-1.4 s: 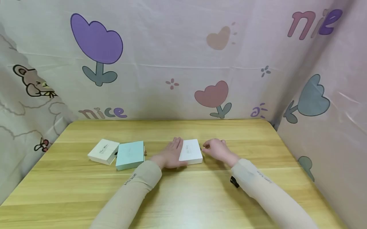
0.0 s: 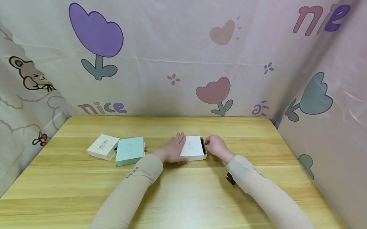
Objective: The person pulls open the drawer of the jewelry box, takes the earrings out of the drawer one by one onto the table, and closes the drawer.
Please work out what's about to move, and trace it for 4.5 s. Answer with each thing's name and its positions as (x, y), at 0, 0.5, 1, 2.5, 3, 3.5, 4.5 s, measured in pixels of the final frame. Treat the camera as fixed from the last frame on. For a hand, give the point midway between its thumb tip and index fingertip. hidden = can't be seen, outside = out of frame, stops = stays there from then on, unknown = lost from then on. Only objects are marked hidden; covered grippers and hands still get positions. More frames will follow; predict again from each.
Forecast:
dangling pearl earring: hidden hidden (206, 144) (206, 144) (207, 143) (209, 140) (233, 137)
right hand: (203, 147) (208, 148) (214, 148) (207, 143) (206, 145) (210, 139) (237, 140)

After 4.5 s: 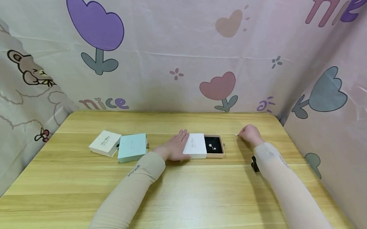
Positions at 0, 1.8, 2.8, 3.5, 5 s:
dangling pearl earring: (212, 146) (212, 146) (212, 146) (213, 147) (244, 143)
right hand: (242, 137) (211, 151) (211, 151) (212, 147) (243, 143)

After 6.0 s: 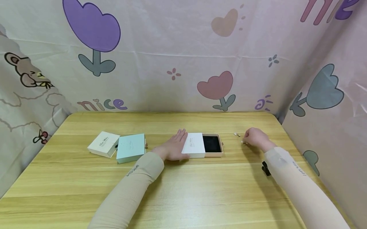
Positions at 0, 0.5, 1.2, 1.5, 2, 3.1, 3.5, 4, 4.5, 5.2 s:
white jewelry box with pink drawer: (194, 144) (194, 145) (194, 145) (194, 145) (194, 145) (194, 144) (196, 134) (197, 126) stops
right hand: (243, 141) (219, 140) (215, 144) (215, 144) (208, 144) (197, 146) (200, 138) (200, 130) (200, 129) (206, 127)

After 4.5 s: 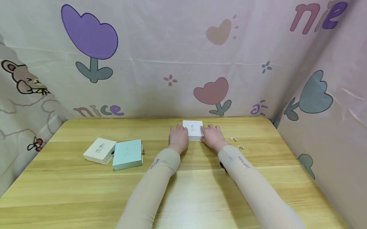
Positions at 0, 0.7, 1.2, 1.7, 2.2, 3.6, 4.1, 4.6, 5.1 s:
light blue jewelry box: (128, 154) (129, 153) (142, 151) (163, 149) (165, 148) (186, 151) (189, 151) stops
left hand: (182, 135) (135, 154) (147, 154) (170, 147) (160, 149) (178, 151) (181, 151) (182, 151) unknown
right hand: (197, 133) (203, 132) (206, 137) (205, 140) (209, 141) (207, 143) (200, 149) (197, 152) (200, 151)

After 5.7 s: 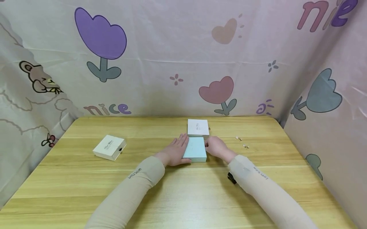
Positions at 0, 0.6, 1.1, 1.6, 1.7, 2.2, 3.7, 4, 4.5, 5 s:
small stud earring: hidden hidden hidden (207, 145) (207, 145) (207, 145) (210, 144) (209, 143) (225, 135) (229, 138)
right hand: (205, 150) (210, 149) (213, 149) (217, 149) (218, 149) (220, 148) (209, 147) (210, 146) (223, 135) (229, 139)

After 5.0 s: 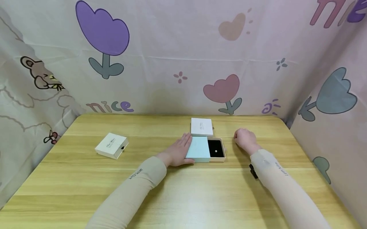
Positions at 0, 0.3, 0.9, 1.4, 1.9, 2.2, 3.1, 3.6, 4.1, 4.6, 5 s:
small stud earring: (216, 151) (216, 151) (216, 151) (216, 151) (221, 142) (234, 139) (237, 142) hidden hidden hidden hidden
right hand: (233, 139) (233, 138) (214, 147) (215, 154) (220, 145) (233, 141) (234, 138) (216, 148) stops

